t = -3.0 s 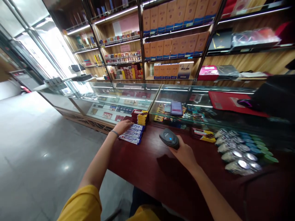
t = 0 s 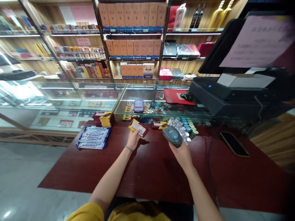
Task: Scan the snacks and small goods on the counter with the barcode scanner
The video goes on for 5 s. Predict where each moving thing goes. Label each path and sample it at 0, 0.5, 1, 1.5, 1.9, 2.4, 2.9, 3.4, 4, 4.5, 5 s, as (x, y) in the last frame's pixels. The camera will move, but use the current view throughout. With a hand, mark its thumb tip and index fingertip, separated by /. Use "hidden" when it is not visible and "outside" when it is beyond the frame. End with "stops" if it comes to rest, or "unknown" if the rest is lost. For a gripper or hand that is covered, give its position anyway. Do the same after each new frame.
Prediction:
dark gray barcode scanner: (172, 136) (162, 135) (151, 136) (152, 135) (151, 134) (145, 132) (145, 133) (148, 133) (177, 138) (187, 142) (186, 141)
yellow and maroon snack packet: (138, 128) (134, 125) (134, 125) (132, 124) (119, 122) (101, 115) (105, 115) stops
left hand: (141, 130)/(139, 126) (133, 128)/(133, 127) (133, 128)/(133, 127) (133, 127)/(132, 125) (119, 124)/(119, 124) (100, 119)/(104, 114) (107, 120)/(108, 114) (108, 121)/(108, 114) (146, 128)/(148, 122) (162, 131)/(165, 124) (161, 132)/(165, 130)
right hand: (170, 142)/(174, 134) (160, 141)/(163, 134) (151, 143)/(153, 138) (152, 142)/(156, 137) (151, 140)/(154, 135) (144, 139)/(147, 135) (145, 139)/(148, 135) (148, 139)/(151, 135) (175, 145)/(181, 138) (185, 148)/(188, 143) (184, 148)/(187, 142)

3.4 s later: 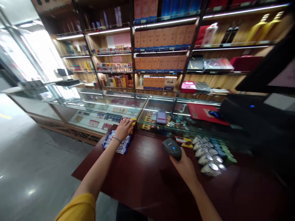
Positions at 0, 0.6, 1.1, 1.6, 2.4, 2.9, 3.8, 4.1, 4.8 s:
dark gray barcode scanner: (172, 148) (208, 162) (222, 170) (221, 169) (195, 159) (175, 155) (171, 154) (172, 151) (166, 149)
yellow and maroon snack packet: (183, 141) (183, 141) (186, 140) (186, 142) (155, 136) (152, 135) (152, 136) (147, 132) (129, 120)
left hand: (132, 128)/(133, 121) (168, 142)/(172, 136) (186, 148)/(190, 142) (185, 149)/(190, 148) (155, 139)/(150, 136) (150, 138)/(148, 136) (150, 137)/(148, 135) (147, 133)/(145, 132) (131, 124)/(131, 122)
right hand: (172, 154)/(175, 151) (206, 170)/(212, 162) (219, 177)/(223, 171) (218, 176)/(223, 171) (193, 165)/(198, 159) (174, 162)/(179, 155) (172, 161)/(176, 155) (172, 159)/(175, 154) (166, 156)/(168, 151)

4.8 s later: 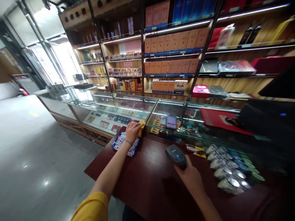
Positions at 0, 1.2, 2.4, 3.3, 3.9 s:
dark gray barcode scanner: (176, 156) (187, 159) (235, 181) (232, 181) (204, 167)
yellow and maroon snack packet: (195, 149) (195, 149) (199, 150) (195, 155) (158, 140)
left hand: (141, 128)/(141, 125) (148, 131)/(150, 125) (199, 158)/(201, 150) (194, 156)/(193, 154) (157, 143)/(155, 142)
right hand: (176, 163)/(179, 159) (186, 167)/(189, 162) (232, 189)/(237, 181) (229, 190)/(235, 182) (202, 175)/(206, 168)

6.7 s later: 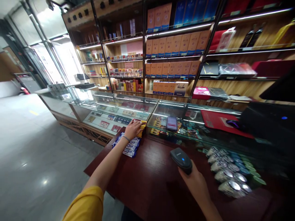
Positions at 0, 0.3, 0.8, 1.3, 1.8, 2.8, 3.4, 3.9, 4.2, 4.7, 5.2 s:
dark gray barcode scanner: (181, 159) (181, 159) (182, 159) (192, 167) (254, 209) (275, 220) (215, 180) (183, 176) (186, 174) (188, 175) (189, 175)
small silver-capped candy bottle: (229, 187) (229, 187) (229, 187) (229, 187) (224, 184) (215, 178) (168, 152) (165, 151) (165, 151) (152, 140) (149, 135)
left hand: (142, 129)/(144, 124) (142, 129)/(144, 123) (141, 130)/(143, 123) (154, 140)/(155, 137) (200, 171)/(200, 167) (222, 187)/(217, 172) (167, 151)/(168, 147) (165, 149)/(166, 146) (165, 150)/(166, 146) (156, 144)/(151, 136) (151, 139)/(150, 132)
right hand: (180, 167)/(183, 162) (180, 167)/(182, 163) (181, 166)/(184, 164) (192, 176)/(195, 167) (250, 220)/(254, 211) outside (211, 188)/(218, 178) (186, 187)/(187, 179) (189, 185)/(190, 174) (191, 185)/(192, 176) (191, 184)/(193, 175)

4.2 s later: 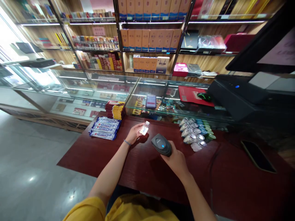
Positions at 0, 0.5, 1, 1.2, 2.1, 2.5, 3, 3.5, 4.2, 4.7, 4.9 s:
dark gray barcode scanner: (161, 144) (163, 144) (164, 144) (164, 143) (165, 143) (180, 147) (214, 160) (219, 162) (195, 149) (165, 143) (156, 144)
small silver-capped candy bottle: (144, 128) (131, 121) (129, 116) (130, 115) stops
small silver-capped candy bottle: (190, 139) (190, 139) (190, 139) (190, 139) (190, 139) (190, 139) (190, 139) (189, 140) (160, 129) (139, 128) (137, 128)
left hand: (144, 127)/(145, 124) (135, 124)/(130, 117) (131, 120)/(129, 113) (131, 118)/(129, 111) (132, 117)/(129, 110) (147, 123)/(145, 119) (187, 141)/(186, 131) (191, 144)/(193, 137) (158, 130)/(156, 122) (139, 126)/(142, 122) (137, 126)/(140, 122)
right hand: (163, 152)/(165, 143) (164, 152)/(166, 144) (165, 150)/(167, 143) (165, 150)/(166, 143) (165, 151)/(168, 142) (180, 156)/(181, 148) (211, 168)/(215, 160) (216, 170)/(219, 163) (193, 157)/(197, 146) (166, 151)/(168, 142) (158, 151)/(160, 140)

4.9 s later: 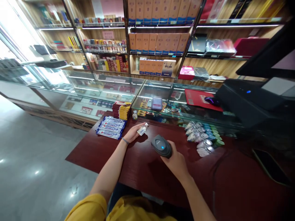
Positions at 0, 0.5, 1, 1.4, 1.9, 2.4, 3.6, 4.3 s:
dark gray barcode scanner: (161, 146) (161, 146) (162, 146) (164, 146) (164, 146) (165, 146) (242, 178) (216, 160)
small silver-capped candy bottle: (142, 129) (143, 128) (132, 121) (134, 119) stops
small pinkish candy bottle: (205, 151) (205, 151) (205, 151) (205, 151) (205, 151) (205, 151) (205, 150) (180, 138)
left hand: (143, 127)/(146, 123) (142, 126)/(143, 120) (135, 123)/(131, 117) (136, 123)/(134, 117) (136, 122)/(131, 113) (135, 120)/(132, 114) (211, 159)/(209, 145) (182, 141)/(176, 132)
right hand: (163, 154)/(166, 142) (162, 153)/(164, 144) (164, 153)/(165, 146) (165, 152)/(166, 146) (165, 152)/(167, 146) (167, 153)/(169, 145) (238, 186)/(244, 176) (214, 169)/(216, 161)

